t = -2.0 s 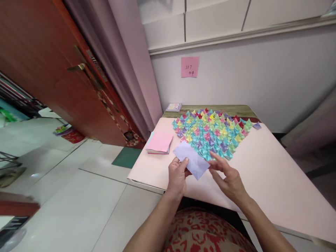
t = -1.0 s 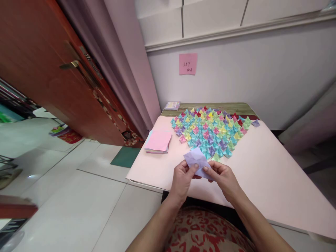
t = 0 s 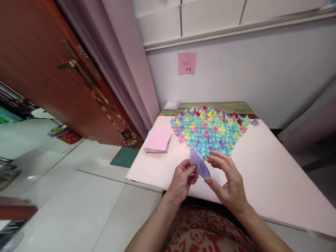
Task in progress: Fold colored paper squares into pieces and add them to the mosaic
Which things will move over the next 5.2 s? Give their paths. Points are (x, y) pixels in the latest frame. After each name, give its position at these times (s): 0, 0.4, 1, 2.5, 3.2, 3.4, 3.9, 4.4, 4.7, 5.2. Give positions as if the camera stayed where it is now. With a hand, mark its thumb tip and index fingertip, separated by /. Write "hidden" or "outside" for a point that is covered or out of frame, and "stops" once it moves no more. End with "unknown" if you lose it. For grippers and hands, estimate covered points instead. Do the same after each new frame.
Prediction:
lavender origami paper: (200, 163) (203, 167) (202, 164) (199, 160) (198, 158) (198, 160) (200, 162) (203, 166) (203, 171) (202, 164)
left hand: (198, 166)/(196, 166) (201, 168)/(200, 169) (202, 173)/(203, 165) (200, 162)/(200, 160) (190, 157)/(197, 157) (198, 163)/(198, 160) (200, 168)/(196, 156) (200, 167)/(201, 167) (199, 167)/(201, 169) (205, 168)/(202, 166)
right hand: (205, 176)/(207, 156) (202, 176)/(204, 163) (206, 172)/(204, 172) (204, 161)/(205, 148) (201, 172)/(197, 170) (203, 170)/(201, 165) (204, 168)/(203, 160) (206, 167)/(205, 165) (205, 167)/(204, 167) (206, 165)/(204, 158)

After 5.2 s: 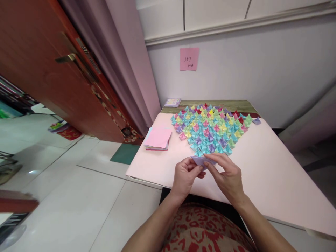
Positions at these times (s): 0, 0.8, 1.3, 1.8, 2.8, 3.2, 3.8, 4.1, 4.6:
lavender origami paper: (203, 162) (205, 163) (204, 163) (203, 160) (199, 162) (203, 169) (204, 168) stops
left hand: (206, 166)/(203, 164) (207, 169)/(207, 160) (200, 162)/(201, 164) (200, 161)/(198, 154) (197, 163)/(194, 155) (200, 168)/(201, 158) (199, 170)/(200, 158) (198, 169)/(202, 167) (201, 170)/(202, 171)
right hand: (207, 162)/(205, 156) (207, 165)/(206, 165) (206, 160)/(210, 166) (206, 160)/(208, 167) (200, 175)/(197, 166) (206, 165)/(207, 154) (208, 163)/(208, 155) (210, 163)/(206, 162) (211, 163)/(205, 167)

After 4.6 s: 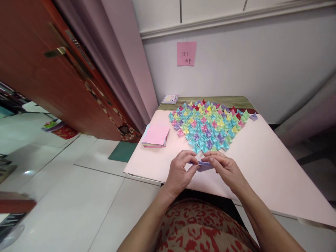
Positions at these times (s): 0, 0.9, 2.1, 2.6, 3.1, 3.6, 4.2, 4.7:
left hand: (198, 165)/(200, 166) (201, 161)/(197, 163) (202, 165)/(202, 167) (202, 162)/(198, 165) (206, 163)/(205, 163) (205, 164)/(204, 166) (202, 162)/(206, 171) (212, 172)/(209, 171)
right hand: (209, 158)/(203, 162) (209, 160)/(207, 161) (213, 161)/(214, 164) (207, 163)/(211, 167) (204, 162)/(203, 158) (205, 167)/(203, 160) (207, 167)/(201, 162) (205, 163)/(201, 162)

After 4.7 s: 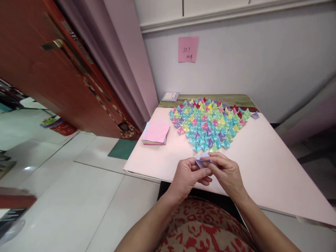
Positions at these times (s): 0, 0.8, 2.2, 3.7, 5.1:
left hand: (214, 170)/(210, 169) (207, 164)/(211, 164) (202, 163)/(202, 160) (204, 170)/(204, 164) (204, 164)/(201, 160)
right hand: (206, 162)/(202, 160) (206, 164)/(201, 161) (203, 164)/(202, 165) (203, 166)/(203, 168) (202, 165)/(201, 158)

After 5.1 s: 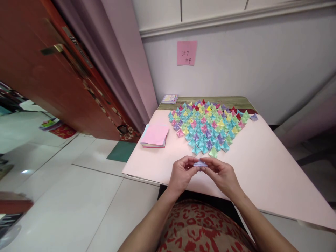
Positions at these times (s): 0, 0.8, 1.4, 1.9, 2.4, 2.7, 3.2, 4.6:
lavender origami paper: (200, 164) (201, 167) (201, 164) (202, 168) (204, 170) (203, 168) (208, 167) (206, 165)
left hand: (203, 167)/(200, 163) (209, 174)/(204, 163) (203, 163)/(201, 160) (198, 162)/(199, 159) (203, 177)/(207, 162) (203, 173)/(206, 162) (206, 167)/(205, 165) (200, 163)/(204, 165)
right hand: (202, 168)/(200, 161) (207, 163)/(204, 161) (203, 168)/(201, 163) (210, 167)/(206, 164) (211, 170)/(209, 172) (210, 171)/(208, 173) (213, 168)/(213, 173) (210, 178)/(205, 176)

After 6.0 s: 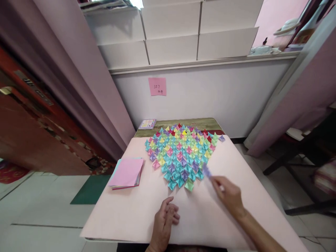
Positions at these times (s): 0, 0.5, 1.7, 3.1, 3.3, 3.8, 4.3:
lavender origami paper: (207, 172) (221, 139) (214, 144) stops
pink paper square: (127, 172) (127, 172) (128, 173) (164, 174) (168, 174) (170, 175) (173, 187)
left hand: (172, 207)/(174, 199) (173, 204)/(175, 199) (143, 177)/(133, 169) (150, 196)/(160, 186) (151, 192)/(158, 181) (159, 181)/(158, 184) (156, 183)/(157, 181)
right hand: (214, 181)/(211, 180) (220, 144)/(222, 146) (203, 194)/(204, 192) (182, 169)/(170, 175) (177, 170)/(175, 165) (178, 173)/(177, 166) (191, 178)/(185, 168)

